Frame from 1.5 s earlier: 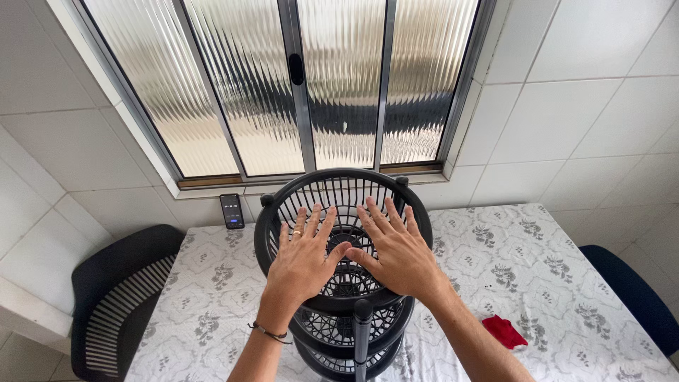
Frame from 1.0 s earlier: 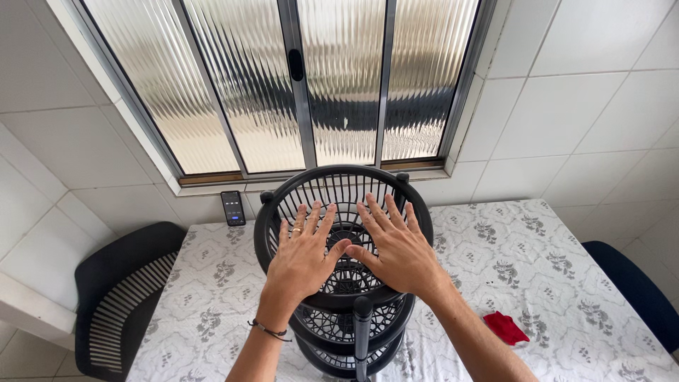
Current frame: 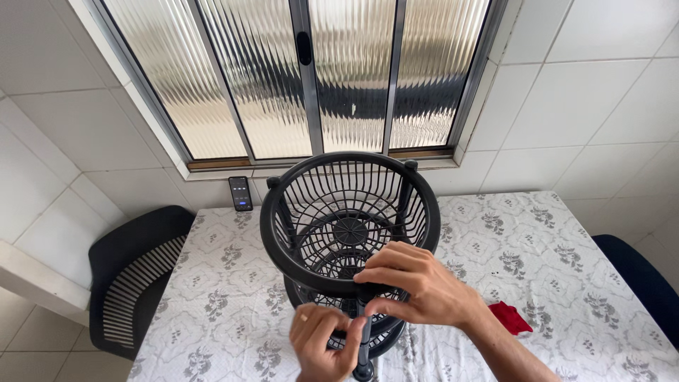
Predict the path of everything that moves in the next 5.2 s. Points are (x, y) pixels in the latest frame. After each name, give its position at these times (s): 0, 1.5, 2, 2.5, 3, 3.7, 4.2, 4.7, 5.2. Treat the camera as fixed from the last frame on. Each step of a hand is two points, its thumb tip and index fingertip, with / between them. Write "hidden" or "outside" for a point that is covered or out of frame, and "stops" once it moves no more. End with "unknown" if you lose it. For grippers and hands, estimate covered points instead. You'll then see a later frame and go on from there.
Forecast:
round black plastic basket: (350, 224) (351, 230) (350, 230) (347, 228) (348, 228) (350, 227) (348, 221) (332, 225) (314, 235)
left hand: (361, 314)/(345, 319) (345, 301)/(382, 311) (345, 299)/(382, 310) (334, 307)/(376, 323) (337, 308)/(378, 320) (346, 304)/(381, 320) (342, 296)/(373, 317) (288, 303)/(318, 325) (202, 311)/(246, 330)
right hand: (368, 319)/(361, 280) (382, 265)/(387, 275) (379, 264)/(386, 273) (375, 267)/(389, 277) (379, 264)/(400, 280) (376, 312)/(372, 292) (372, 309)/(359, 278) (395, 287)/(383, 244) (413, 232)/(401, 229)

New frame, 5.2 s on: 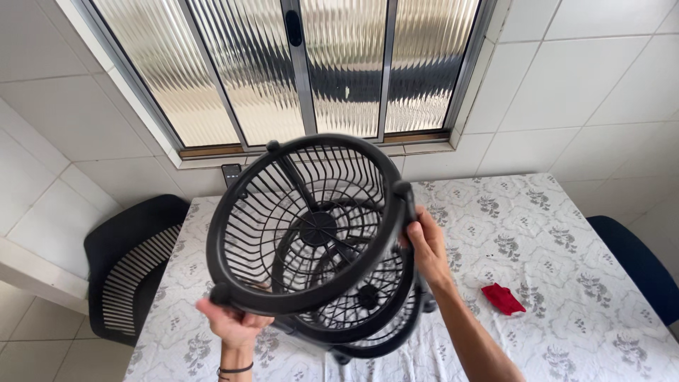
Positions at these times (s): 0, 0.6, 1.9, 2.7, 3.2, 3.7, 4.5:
black tiered basket rack: (339, 267) (397, 226) (409, 281) (407, 283) (406, 280) stops
round black plastic basket: (310, 225) (321, 208) (331, 307) stops
left hand: (198, 306)/(244, 321) (260, 273)/(242, 250) (324, 305)/(329, 290) (325, 309)/(332, 296) (324, 309)/(330, 291) stops
right hand: (412, 220)/(399, 217) (366, 236)/(369, 210) (343, 301)/(343, 289) (350, 313)/(346, 291) (331, 304)/(351, 293) (330, 308)/(350, 292) (328, 307)/(346, 289)

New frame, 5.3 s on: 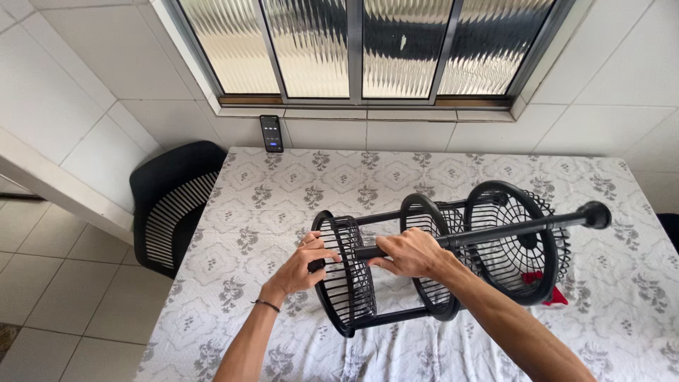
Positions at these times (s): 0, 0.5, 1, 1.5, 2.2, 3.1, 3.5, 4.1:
black tiered basket rack: (441, 253) (436, 252) (421, 221) (426, 193) (445, 228) (451, 249) (449, 248) (451, 254)
round black plastic basket: (345, 272) (350, 270) (338, 202) (345, 172) (352, 209) (358, 231) stops
left hand: (326, 270)/(342, 262) (354, 294)/(335, 269) (348, 262)/(343, 261) (367, 211)/(356, 220) (345, 207)/(347, 214) (343, 223)/(339, 236) (342, 222)/(339, 235) (345, 222)/(344, 232)
right hand: (364, 265)/(385, 252) (356, 261)/(374, 245) (387, 157)/(401, 158) (350, 265)/(360, 243) (343, 265)/(365, 260) (343, 264)/(358, 258) (343, 260)/(362, 261) (342, 258)/(361, 258)

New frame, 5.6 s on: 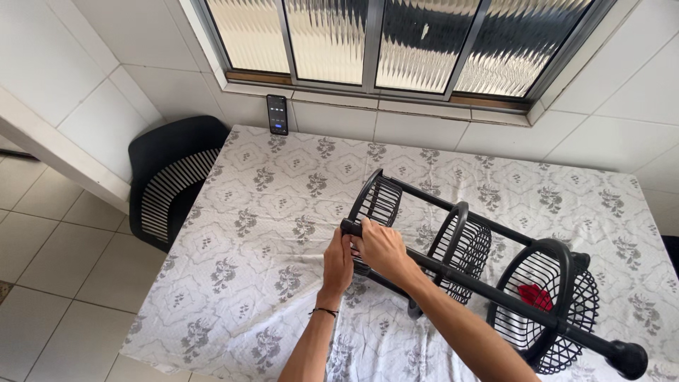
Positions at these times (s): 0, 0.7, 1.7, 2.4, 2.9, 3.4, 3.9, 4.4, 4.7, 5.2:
black tiered basket rack: (458, 258) (459, 258) (459, 250) (460, 248) (461, 254) (458, 254) (461, 222) (451, 218) (443, 222) (449, 219)
round black plastic basket: (373, 218) (375, 217) (377, 215) (373, 210) (374, 217) (366, 230) (372, 213) (365, 211) (362, 223) (360, 223)
left hand: (346, 233)/(352, 230) (352, 233)/(348, 223) (356, 217)/(352, 202) (348, 219)/(350, 224) (352, 266)/(350, 262) (348, 262)/(350, 267) (361, 216)/(363, 219) (350, 221)/(360, 223) (348, 216)/(356, 226) (344, 206)/(357, 216)
right hand: (355, 236)/(366, 233) (350, 234)/(365, 225) (358, 221)/(369, 215) (355, 232)/(371, 216) (404, 205)/(404, 194) (388, 198)/(384, 179) (363, 275)/(376, 250) (357, 244)/(361, 232) (352, 242)/(354, 230) (350, 239)/(372, 228)

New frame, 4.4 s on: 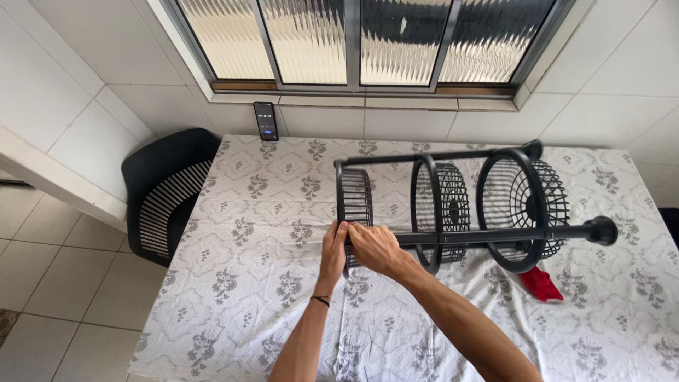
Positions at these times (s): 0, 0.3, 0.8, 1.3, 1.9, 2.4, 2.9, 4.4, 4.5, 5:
black tiered basket rack: (442, 212) (434, 217) (440, 214) (446, 212) (444, 211) (446, 213) (443, 197) (403, 195) stops
round black plastic basket: (354, 212) (353, 224) (352, 224) (299, 210) (293, 228) (285, 226) stops
black plastic tube: hidden hidden hidden (394, 224) (397, 224) (397, 221) (415, 150) (483, 191) (485, 189) (495, 175)
black plastic tube: hidden hidden hidden (391, 266) (394, 264) (396, 266) (372, 252) (328, 179) stops
left hand: (343, 222)/(353, 224) (340, 218)/(349, 228) (335, 209)/(349, 217) (314, 223)/(307, 225) (310, 276)/(303, 258) (328, 278)/(317, 249) (370, 272)/(362, 258) (465, 237)/(452, 199) (469, 233)/(460, 195) (469, 226)/(455, 203)
right hand: (351, 245)/(355, 233) (346, 244)/(347, 231) (344, 241)/(365, 228) (366, 238)/(386, 228) (381, 237)/(393, 223) (434, 219)/(423, 208) (456, 163)/(449, 149) (466, 178)/(462, 185) (465, 173)/(462, 192) (461, 174)/(468, 190)

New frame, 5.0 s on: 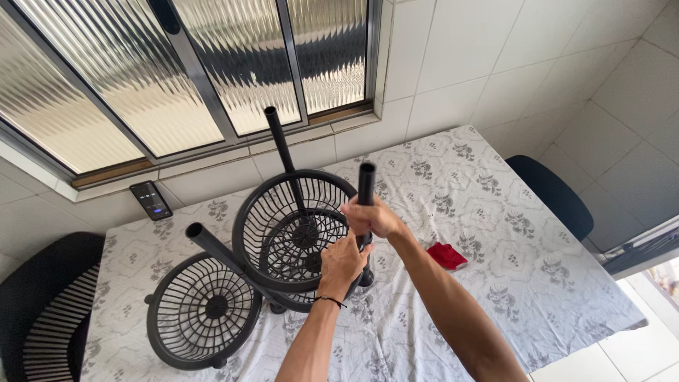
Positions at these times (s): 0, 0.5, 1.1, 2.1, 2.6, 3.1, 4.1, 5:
black tiered basket rack: (303, 236) (301, 239) (284, 255) (281, 249) (274, 255) (301, 244) (316, 239) (312, 215)
black plastic tube: (365, 199) (367, 182) (191, 360) outside outside stops
black plastic tube: (221, 254) (221, 254) (221, 254) (221, 254) (221, 254) (237, 259) (201, 276) outside
left hand: (374, 245)/(356, 228) (380, 249)/(342, 210) outside outside (206, 342)/(187, 332) (278, 269)/(259, 258) (285, 269)/(269, 265) outside
right hand: (342, 206)/(354, 217) (353, 172)/(357, 186) (284, 275)/(278, 255) (297, 289)/(294, 284) (226, 279)/(233, 238) (203, 241)/(230, 266) (163, 298)/(203, 290) (180, 372)/(187, 362)

